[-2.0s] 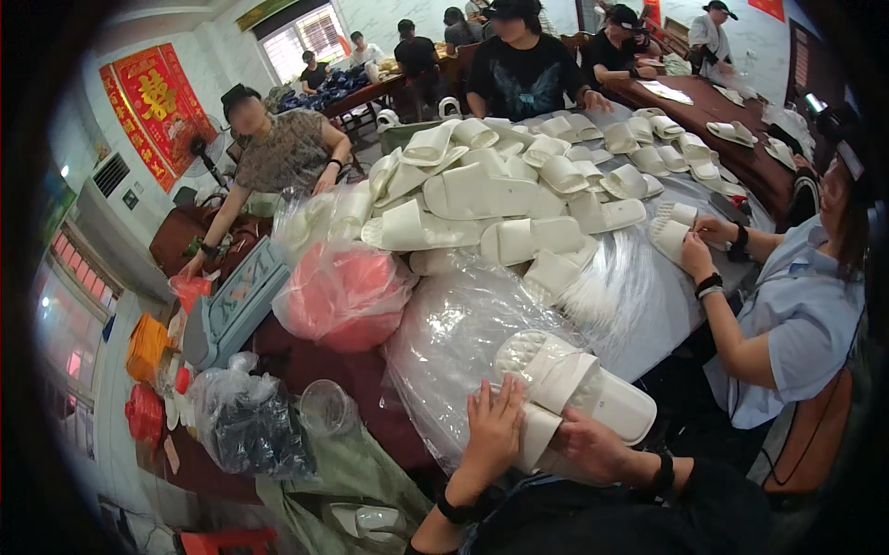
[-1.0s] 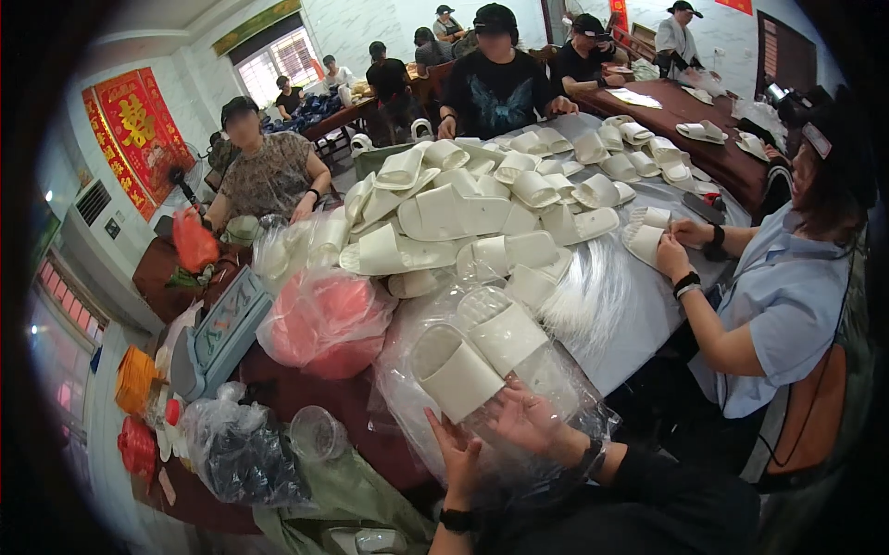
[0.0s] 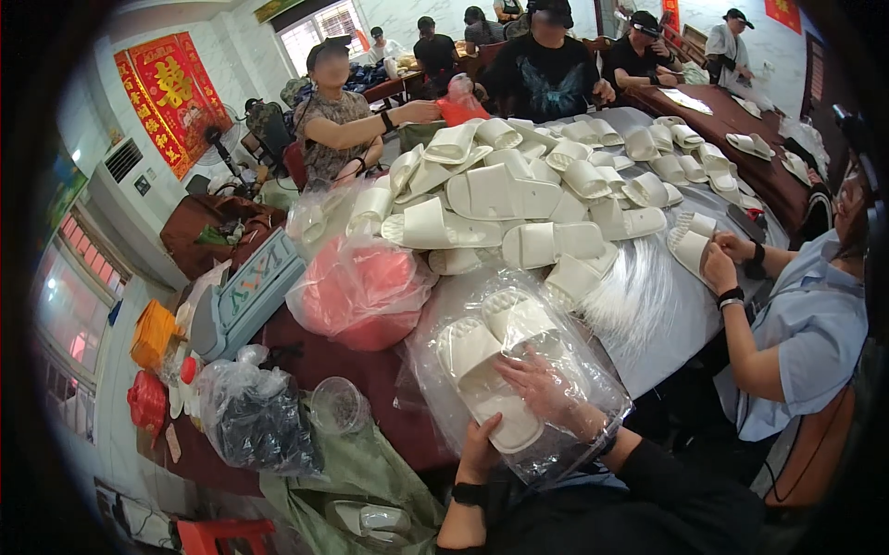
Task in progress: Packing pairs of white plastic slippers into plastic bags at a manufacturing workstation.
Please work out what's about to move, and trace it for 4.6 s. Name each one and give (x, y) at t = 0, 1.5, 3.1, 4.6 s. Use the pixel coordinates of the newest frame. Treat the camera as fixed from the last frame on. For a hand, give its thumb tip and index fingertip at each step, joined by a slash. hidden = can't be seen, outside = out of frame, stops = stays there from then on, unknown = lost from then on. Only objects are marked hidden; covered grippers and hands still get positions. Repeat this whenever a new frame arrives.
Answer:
pair of white slippers: (497, 361) (486, 353) (481, 347) (481, 345)
clear plastic bag: (511, 377) (505, 372) (487, 363) (482, 358)
left hand: (498, 414)/(501, 398) (491, 439)/(496, 411) (470, 427)/(493, 415) (499, 407)/(518, 401)
right hand: (516, 383)/(508, 358) (544, 405)/(525, 382) (509, 426)/(493, 394) (510, 440)/(505, 422)

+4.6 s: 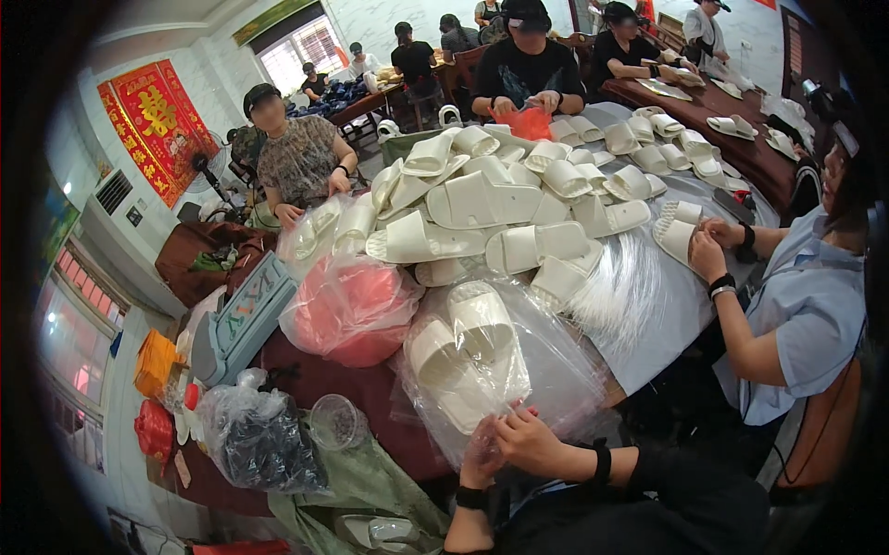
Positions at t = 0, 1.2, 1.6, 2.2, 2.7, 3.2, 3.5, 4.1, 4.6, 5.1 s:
right hand: (506, 447)/(499, 429) (509, 458)/(509, 447) (525, 413)/(519, 399) (527, 394)/(527, 369) (520, 397)/(523, 373) unknown

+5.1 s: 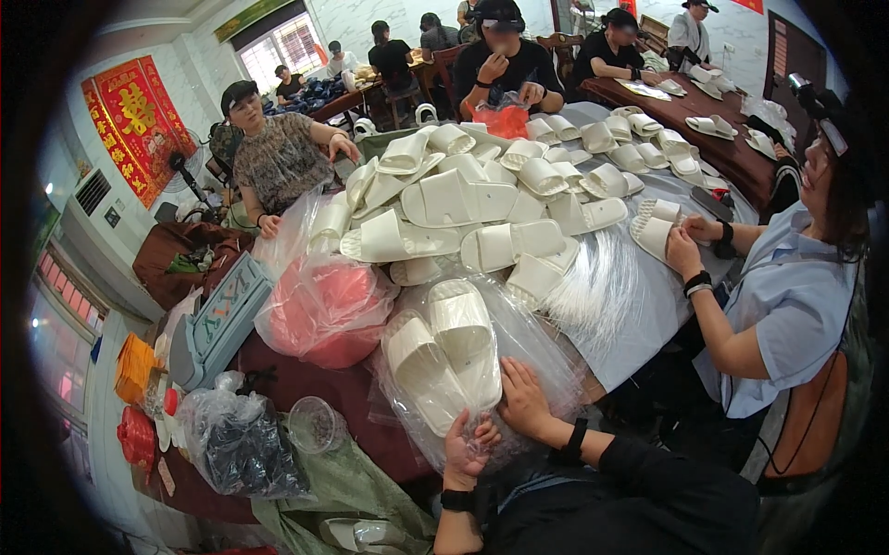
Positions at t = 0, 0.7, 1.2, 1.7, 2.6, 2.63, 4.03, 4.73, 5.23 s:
pair of white slippers: (444, 354) (444, 354) (457, 371) (398, 408) (376, 542) (377, 537) hidden hidden hidden
clear plastic bag: (446, 366) (446, 366) (457, 376) (389, 407) (383, 544) (384, 539) hidden hidden hidden
left hand: (463, 411)/(483, 418) (463, 410)/(481, 418) (473, 429)/(496, 434) (490, 477)/(501, 464) (412, 544)/(423, 546) (410, 541)/(421, 545) (317, 539)/(310, 550) (443, 463)/(422, 443) (478, 425)/(463, 400)

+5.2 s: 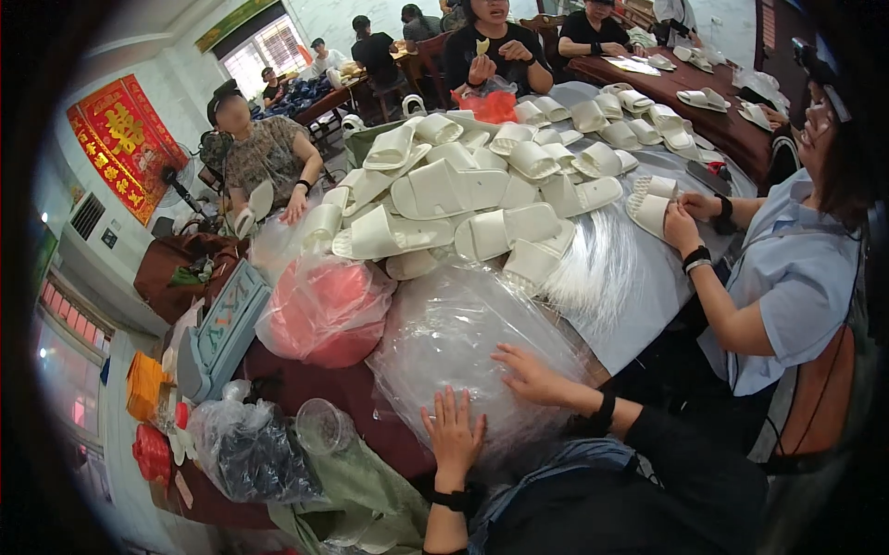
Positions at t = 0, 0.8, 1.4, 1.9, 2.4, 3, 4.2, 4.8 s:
pair of white slippers: (521, 246) (515, 244) (508, 246) (514, 255) (514, 243) (513, 351) (512, 350) (505, 376)
right hand: (506, 375)/(497, 353) (516, 242)/(517, 225) (506, 229)/(513, 217) (506, 260)/(513, 241) (515, 239)/(517, 236) (489, 361)/(498, 338) (493, 354)/(501, 338) (506, 377)/(504, 384)

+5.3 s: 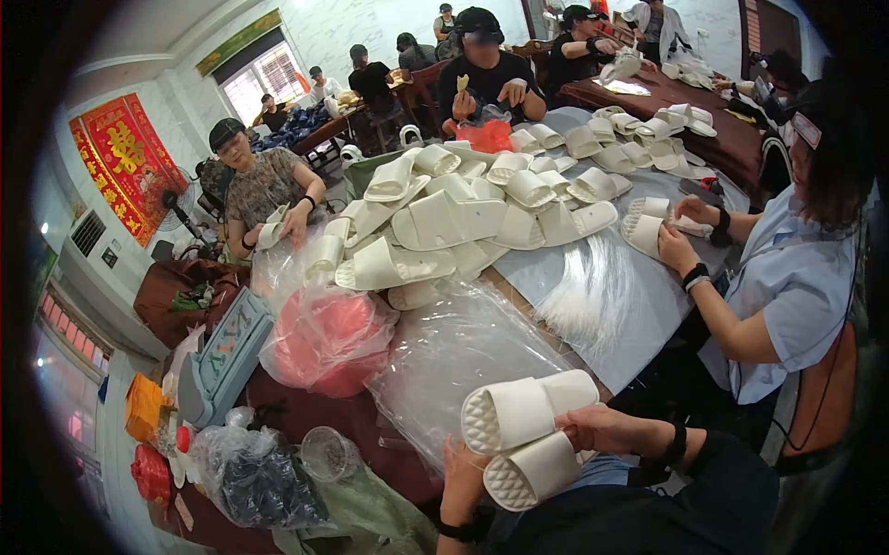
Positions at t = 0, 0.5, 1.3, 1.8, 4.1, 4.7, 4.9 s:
pair of white slippers: (535, 437) (541, 459) (591, 435) (594, 397) (483, 379) (470, 373) (473, 373)
clear plastic bag: (465, 375) (465, 375) (472, 392) (463, 388) (489, 387) stops
left hand: (508, 465)/(500, 439) (494, 447)/(482, 420) (471, 395)/(473, 385) (497, 412)/(498, 397) (472, 427)/(482, 415) (483, 435)/(483, 418) (490, 433)/(486, 416)
right hand: (566, 412)/(541, 430) (564, 439)/(546, 454) (618, 396)/(607, 413) (615, 375)/(589, 386) (511, 409)/(493, 387) (488, 431)/(475, 403) (510, 424)/(490, 402)

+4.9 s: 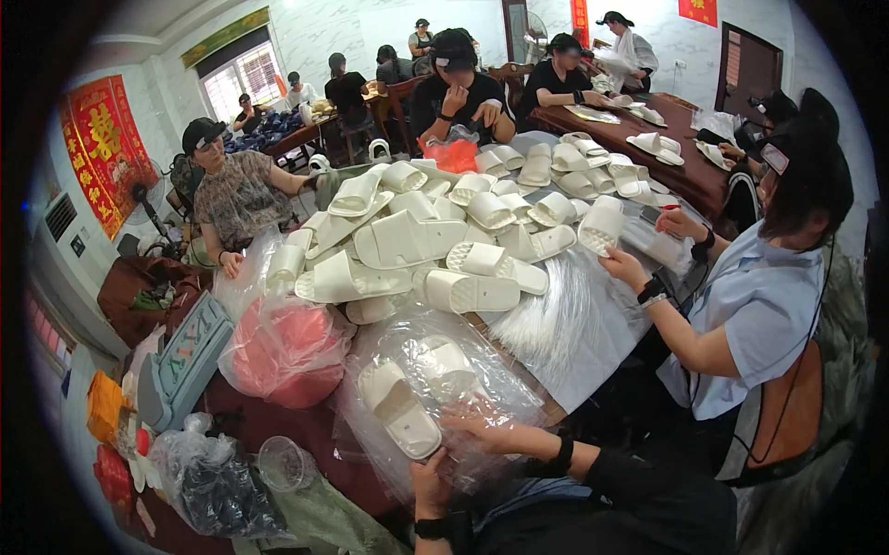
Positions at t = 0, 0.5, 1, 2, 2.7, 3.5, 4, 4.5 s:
pair of white slippers: (424, 391) (416, 393) (409, 390) (403, 392) (404, 390) (393, 395) (391, 400) (392, 406)
clear plastic bag: (438, 402) (434, 405) (427, 402) (420, 405) (407, 404) (395, 407) (394, 410) (397, 418)
left hand: (442, 449)/(437, 433) (436, 450)/(437, 436) (433, 444)/(437, 442) (423, 439)/(441, 444) (444, 454)/(435, 436) (435, 461)/(434, 443) (423, 458)/(448, 440) (433, 449)/(444, 459)
right hand: (462, 442)/(441, 420) (473, 426)/(451, 408) (449, 428)/(434, 401) (502, 431)/(501, 396) (424, 454)/(409, 428) (436, 466)/(434, 458) (443, 492)/(434, 481) (469, 431)/(463, 400)

